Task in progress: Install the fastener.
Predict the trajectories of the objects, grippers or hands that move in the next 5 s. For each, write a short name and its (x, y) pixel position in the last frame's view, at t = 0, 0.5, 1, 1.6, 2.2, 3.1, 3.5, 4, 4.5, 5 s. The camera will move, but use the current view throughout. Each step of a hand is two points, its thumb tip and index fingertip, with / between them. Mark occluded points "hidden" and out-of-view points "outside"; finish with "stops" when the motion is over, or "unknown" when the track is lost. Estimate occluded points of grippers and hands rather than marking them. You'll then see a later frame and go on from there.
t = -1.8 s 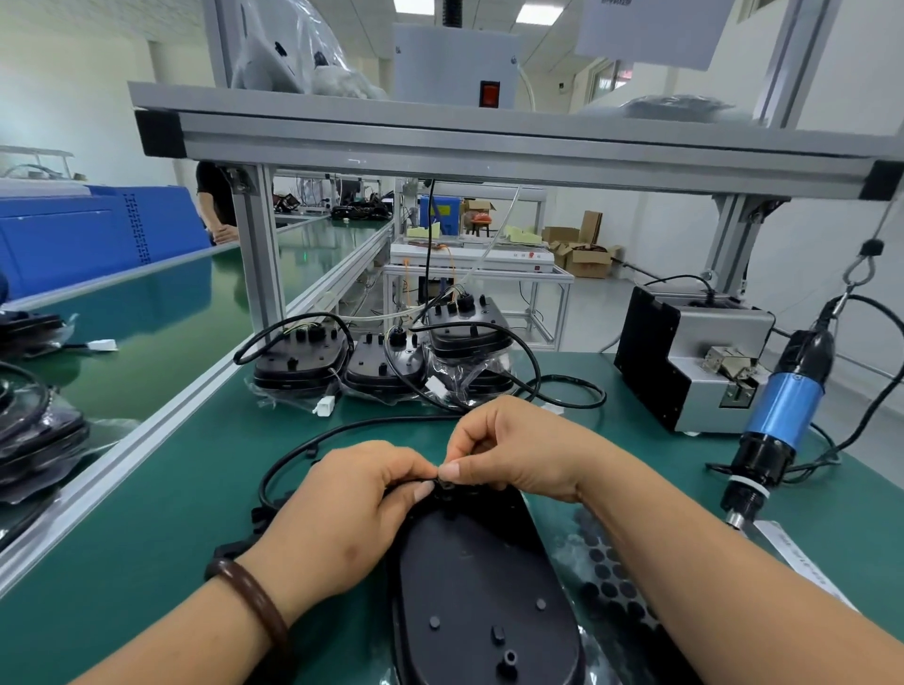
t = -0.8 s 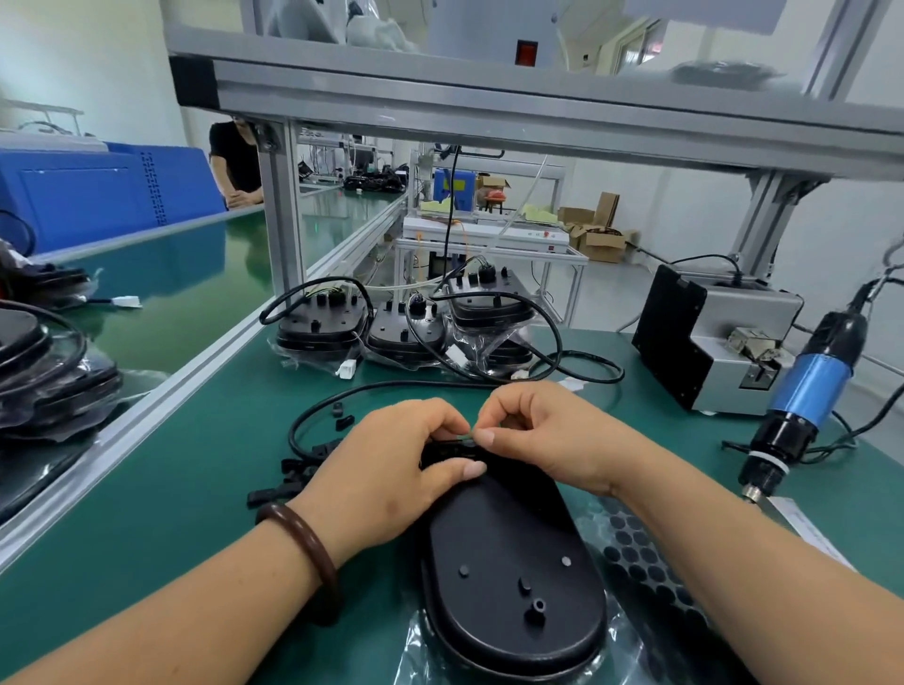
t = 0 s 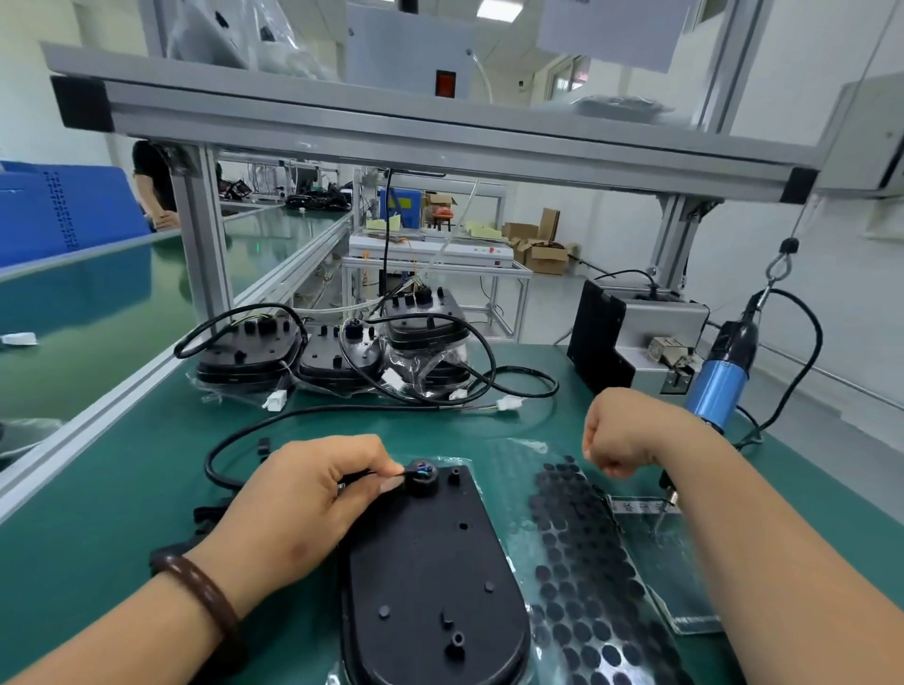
black cable with white connector: (275, 418) (276, 416) (266, 408) (256, 407) (263, 428) (385, 467) (344, 411) (211, 447) (401, 413) (395, 415)
small black cable clamp: (401, 477) (401, 475) (398, 468) (393, 468) (387, 468) (388, 470) (381, 480) (390, 480) (394, 477) (397, 474)
left hand: (393, 480)/(396, 475) (399, 476)/(399, 468) (397, 481)/(387, 472) (395, 477)/(381, 474) (383, 466)/(402, 448) (383, 466)/(395, 454) (366, 489)/(389, 474) (399, 472)/(414, 437) (393, 466)/(400, 468) (399, 460)/(389, 475)
right hand: (592, 457)/(585, 454) (600, 484)/(607, 478) (398, 463)/(399, 458) (402, 479)/(398, 463) (391, 481)/(395, 464) (400, 467)/(403, 469) (404, 473)/(402, 476) (411, 479)/(419, 482) (404, 469)/(409, 474) (406, 462)/(410, 472)

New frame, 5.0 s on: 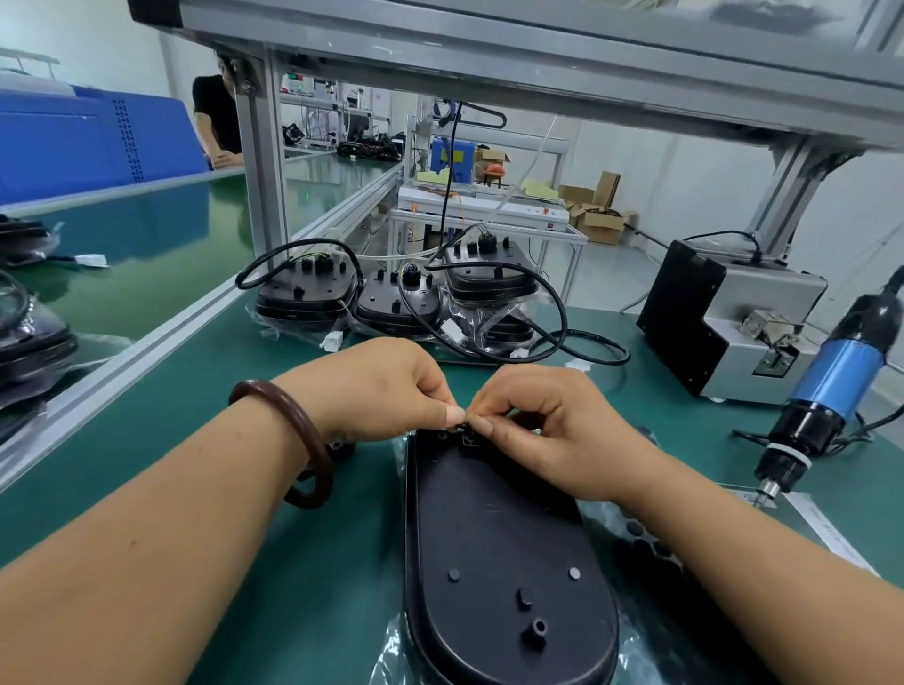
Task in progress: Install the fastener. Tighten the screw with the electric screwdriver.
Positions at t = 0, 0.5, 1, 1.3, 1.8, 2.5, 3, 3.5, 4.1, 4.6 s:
black cable with white connector: (466, 364) (468, 364) (307, 382) (314, 378) (322, 379) (426, 356) (335, 376) stops
blue and black electric screwdriver: (835, 377) (835, 377) (835, 377) (835, 377) (835, 377) (844, 368) (884, 343) (658, 218) (584, 214) (532, 205)
left hand: (466, 413)/(455, 428) (464, 417)/(468, 424) (480, 444)/(490, 424) (479, 449)/(482, 429) (482, 447)/(477, 427) (483, 464)/(488, 427) (478, 457)/(472, 437) (482, 448)/(476, 428) (484, 444)/(487, 423) (483, 447)/(488, 426)
right hand: (475, 417)/(479, 427) (477, 429)/(498, 447) (484, 442)/(476, 444) (489, 427)/(481, 441) (573, 322)/(569, 348) (799, 330)/(862, 337) (805, 333)/(849, 347) (588, 206)/(612, 195) (521, 220)/(534, 174) (470, 228)/(466, 172)

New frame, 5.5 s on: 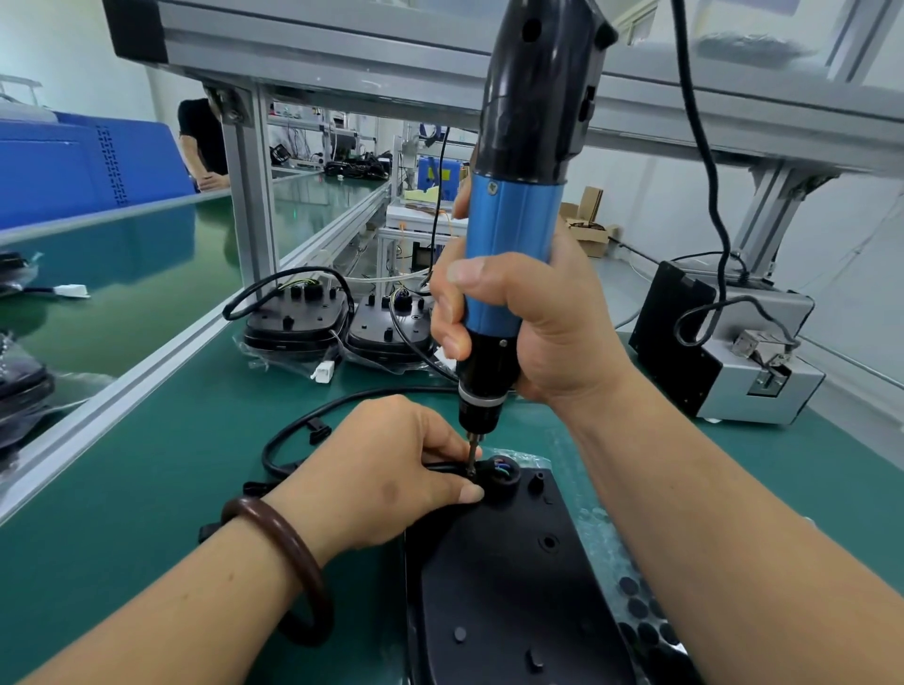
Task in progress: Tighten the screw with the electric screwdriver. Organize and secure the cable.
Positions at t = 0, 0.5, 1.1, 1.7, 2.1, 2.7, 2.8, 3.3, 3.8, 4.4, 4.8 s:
black cable with white connector: (325, 408) (325, 406) (322, 412) (325, 403) (331, 404) (332, 402) (333, 402) (334, 401) (348, 398) (361, 395) (370, 392)
blue and black electric screwdriver: (508, 254) (531, 251) (580, 248) (565, 243) hidden hidden hidden hidden (679, 169) (788, 297) (827, 347)
small black cable clamp: (470, 477) (470, 478) (471, 475) (475, 471) (473, 472) (474, 475) (472, 475) (474, 474) (477, 469) (489, 465) (490, 463)
left hand: (486, 490)/(485, 462) (474, 494)/(479, 459) (461, 461)/(475, 466) (507, 485)/(493, 470) (503, 481)/(481, 467) (485, 484)/(482, 461) (483, 483)/(481, 464) (481, 484)/(480, 461) (487, 484)/(491, 441) (504, 485)/(500, 450) (505, 492)/(506, 452)
right hand: (444, 275)/(449, 216) (458, 275)/(440, 207) (469, 274)/(449, 211) (461, 275)/(443, 209) (459, 281)/(447, 225) (462, 285)/(444, 216) (458, 282)/(447, 222) (460, 286)/(446, 222) (579, 195)/(587, 199) (675, 291)/(692, 297) (704, 337)/(729, 336)

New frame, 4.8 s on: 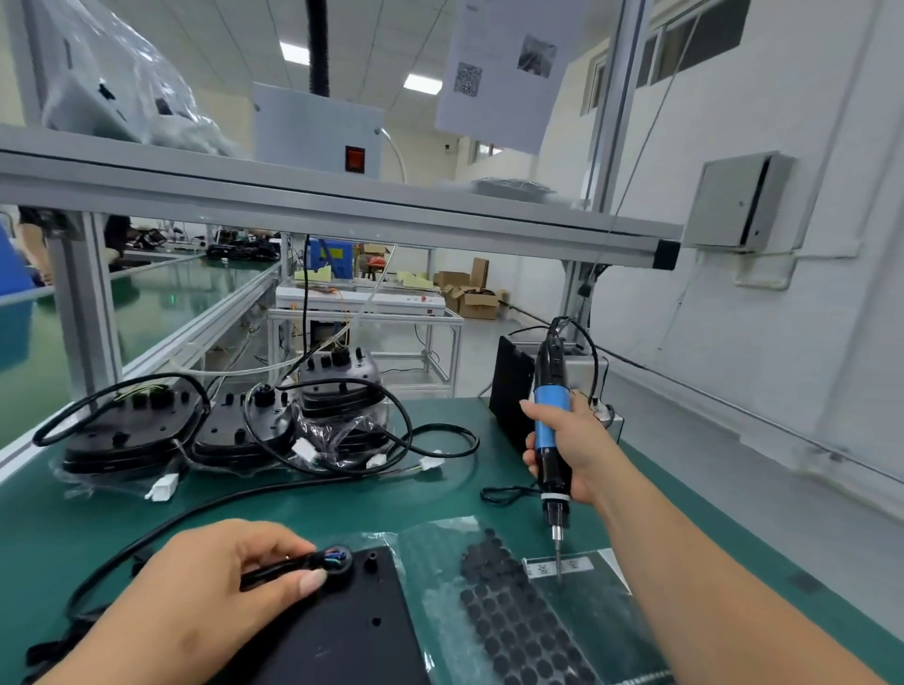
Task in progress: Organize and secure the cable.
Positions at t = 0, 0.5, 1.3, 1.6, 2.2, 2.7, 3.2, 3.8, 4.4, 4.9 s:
blue and black electric screwdriver: (552, 417) (560, 429) (570, 424) (610, 439) stops
clear sheet of black round pads: (501, 614) (501, 614) (505, 597) (518, 571) (485, 564) (487, 562) (490, 565) (512, 603) stops
small black round pad: hidden hidden hidden hidden hidden hidden (465, 454) (483, 435) (456, 427) (452, 435)
left hand: (328, 589)/(331, 547) (380, 552)/(383, 474) (495, 539)/(477, 481) (466, 472)/(466, 465) (445, 458)/(444, 473) (455, 452)/(457, 456) (462, 445)/(465, 453) (457, 454)/(479, 382) (431, 445)/(447, 414) (419, 454)/(445, 418)
right hand: (519, 404)/(540, 399) (543, 389)/(549, 410) (558, 402)/(566, 418) (530, 411)/(530, 382) (458, 455)/(450, 453) (460, 454)/(451, 457) (470, 448)/(464, 463) (488, 436)/(474, 452) (462, 428)/(444, 437) (453, 430)/(449, 447)

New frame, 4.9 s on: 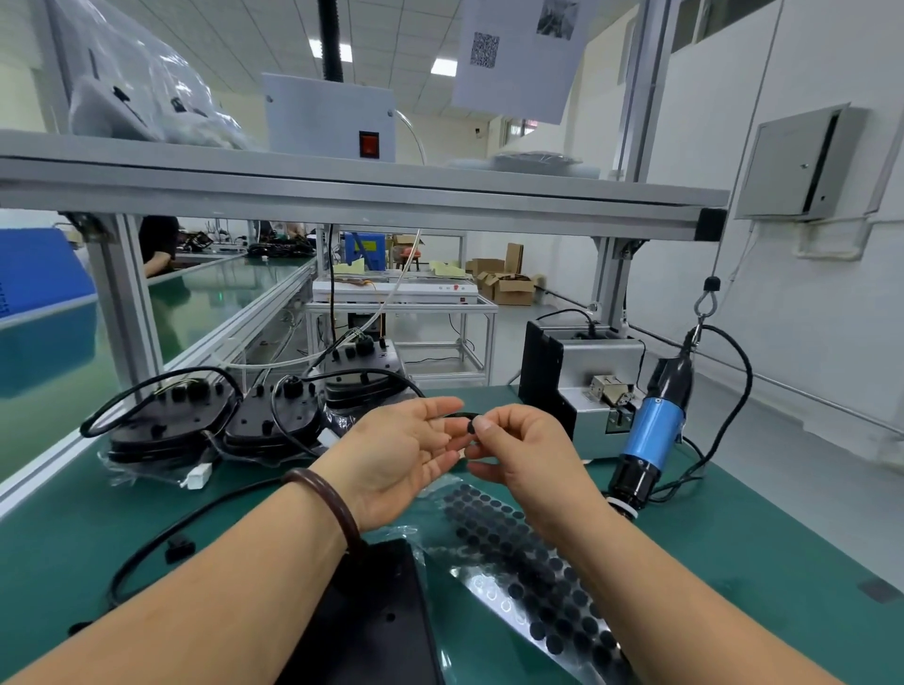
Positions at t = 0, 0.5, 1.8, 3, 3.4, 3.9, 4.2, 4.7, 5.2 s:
black cable with white connector: (219, 501) (219, 501) (219, 501) (219, 501) (219, 501) (219, 501) (200, 510) (200, 510) (254, 346)
small black round pad: (472, 425) (391, 536) (390, 607) hidden hidden hidden hidden hidden hidden
left hand: (437, 445)/(464, 407) (350, 462)/(381, 425) (330, 587)/(340, 579) (333, 646)/(337, 660) (354, 669)/(344, 684) (352, 657)/(378, 629) (362, 656)/(361, 647) (378, 645)/(367, 632) (241, 395)/(203, 318)
right hand: (473, 420)/(469, 438) (389, 533)/(412, 543) (389, 600)/(397, 616) (396, 572)/(389, 620) (432, 525)/(430, 560) (439, 484)/(426, 488) (410, 467)/(410, 464) (413, 471)/(412, 478) (421, 383)/(414, 398)

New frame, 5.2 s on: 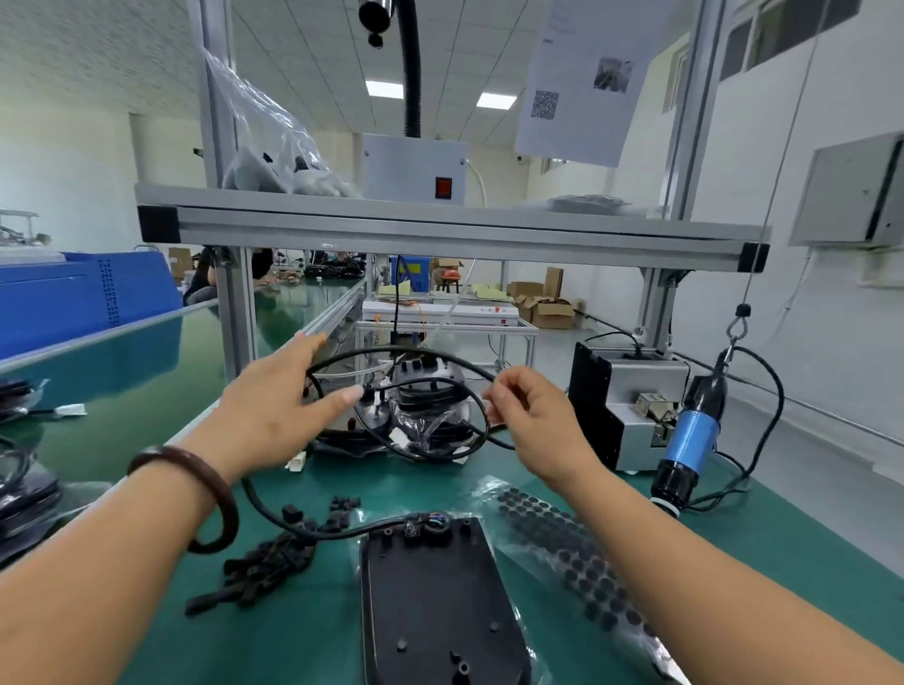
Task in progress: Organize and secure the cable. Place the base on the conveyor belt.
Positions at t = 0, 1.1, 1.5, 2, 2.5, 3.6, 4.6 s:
black oval plastic base: (441, 607) (441, 607) (441, 607) (458, 616) (456, 605) outside outside
black cable with white connector: (381, 350) (511, 531) (471, 475) (418, 514) (406, 535) outside hidden
left hand: (364, 388)/(331, 330) (460, 388)/(453, 352) (381, 459)/(366, 476) (344, 525)/(352, 488) (358, 589)/(360, 559) outside unknown
right hand: (492, 388)/(488, 400) (490, 452)/(474, 491) (510, 515)/(488, 543) (494, 550)/(503, 548) (494, 552)/(508, 577) outside unknown

